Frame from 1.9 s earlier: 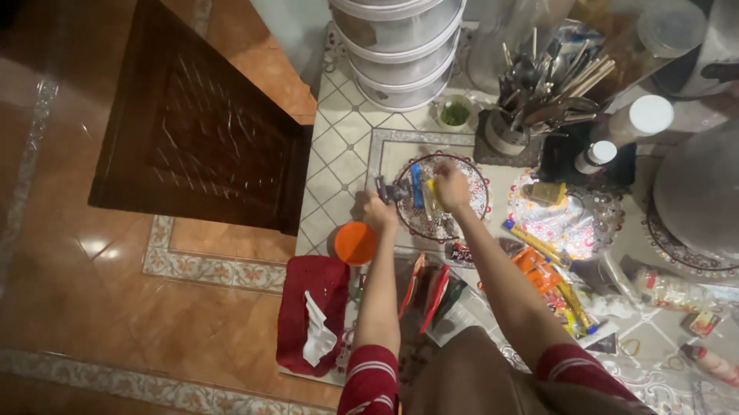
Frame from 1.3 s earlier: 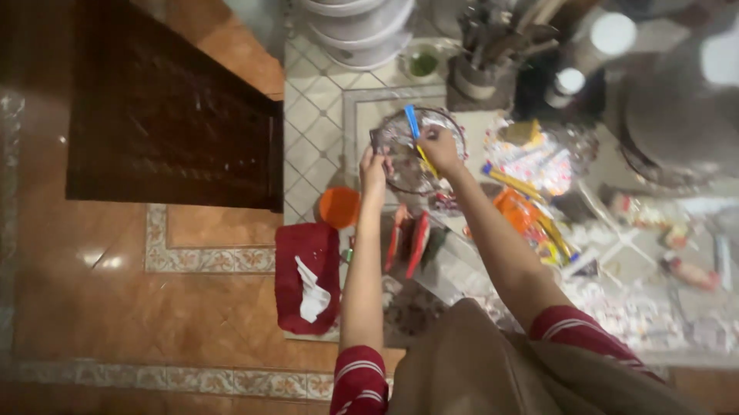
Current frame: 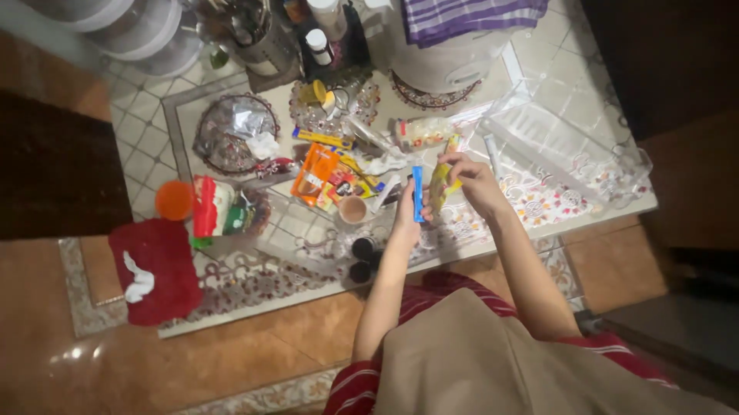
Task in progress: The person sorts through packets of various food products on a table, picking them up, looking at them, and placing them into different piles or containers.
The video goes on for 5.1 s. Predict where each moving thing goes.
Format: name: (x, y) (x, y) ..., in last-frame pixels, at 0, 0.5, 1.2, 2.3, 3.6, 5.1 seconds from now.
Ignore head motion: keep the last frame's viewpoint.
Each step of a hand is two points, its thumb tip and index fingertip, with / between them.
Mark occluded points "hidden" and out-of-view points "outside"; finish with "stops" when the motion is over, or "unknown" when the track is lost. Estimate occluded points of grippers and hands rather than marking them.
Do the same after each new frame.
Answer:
yellow Lipton tea packet: (441, 179) (464, 181) (449, 166) (408, 192) (398, 203) (414, 166)
blue and white sachet: (418, 194) (430, 182) (421, 178) (415, 194) (387, 216) (414, 163)
brown sugar packet with white border: hidden hidden hidden hidden (393, 188) (449, 144)
left hand: (412, 181)/(425, 189) (445, 185)/(440, 181) (421, 175)/(423, 176) (416, 194)/(416, 191) (404, 206)/(392, 202) (421, 177)/(407, 160)
right hand: (449, 181)/(452, 185) (463, 168)/(472, 168) (456, 174)/(452, 152) (435, 192)/(428, 186) (405, 190)/(393, 182) (452, 155)/(453, 147)

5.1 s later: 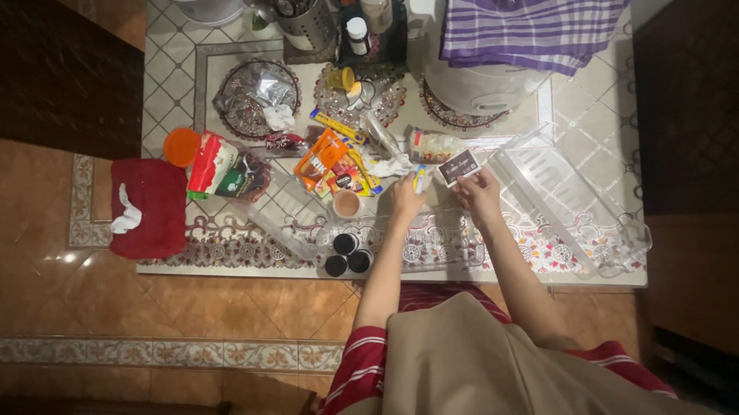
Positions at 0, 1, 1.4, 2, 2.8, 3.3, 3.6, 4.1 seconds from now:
yellow Lipton tea packet: (419, 179) (419, 194) stops
blue and white sachet: (420, 175) (422, 206) (422, 206) hidden hidden hidden hidden hidden
brown sugar packet with white border: (458, 167) (453, 168) (441, 171) (424, 170) (419, 168) (420, 168) (427, 174) (417, 182)
crumpled white tissue: (391, 166) (400, 163) (401, 166) (406, 183) (396, 182) (396, 185) (391, 183) (400, 191)
left hand: (424, 191)/(415, 170) (399, 175)/(393, 156) (400, 174)/(391, 164) (393, 177)/(398, 173) (384, 177)/(389, 174) (404, 178)/(402, 173) (374, 180)/(379, 177) (409, 183)/(411, 178)
right hand: (458, 179)/(462, 172) (454, 180)/(456, 172) (447, 179)/(448, 175) (428, 177)/(431, 174) (426, 177)/(428, 175) (423, 177)/(425, 172) (435, 179)/(435, 173) (426, 179)/(428, 181)

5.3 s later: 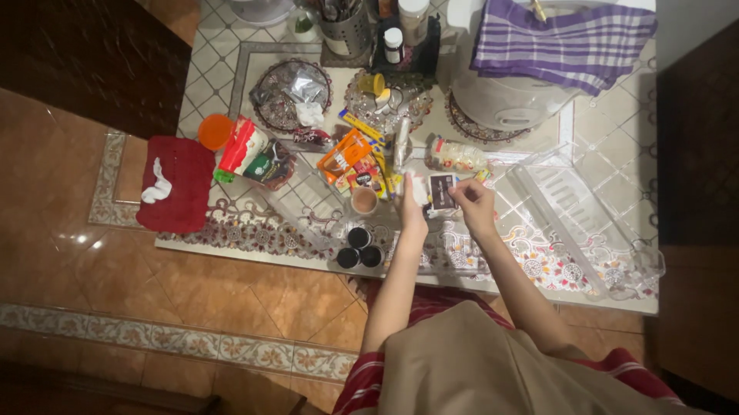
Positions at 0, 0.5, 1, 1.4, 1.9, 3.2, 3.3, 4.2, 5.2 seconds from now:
yellow Lipton tea packet: (441, 191) (441, 191) (441, 191) (441, 191) (452, 177) (440, 164) (438, 168) (464, 231) (461, 234)
blue and white sachet: hidden hidden hidden hidden hidden (428, 205) (430, 212) (443, 263) hidden
brown sugar packet with white border: (442, 191) (441, 190) (441, 201) (445, 205) (451, 199) (429, 181) (428, 185) (453, 247) hidden
crumpled white tissue: (418, 191) (422, 198) (407, 202) (404, 202) stops
left hand: (407, 176)/(413, 174) (430, 188)/(437, 191) (412, 204)/(409, 194) (425, 201)/(413, 179) (445, 209)/(444, 175) (437, 193)/(418, 163) (438, 196)/(428, 174) (450, 246)/(448, 227) (452, 247)/(450, 222)
right hand: (451, 189)/(454, 190) (449, 191)/(452, 190) (449, 200)/(460, 184) (453, 213)/(447, 189) (456, 208)/(460, 191) (493, 189)/(493, 187) (491, 192)/(491, 190) (476, 252)/(477, 238) (461, 248)/(466, 236)

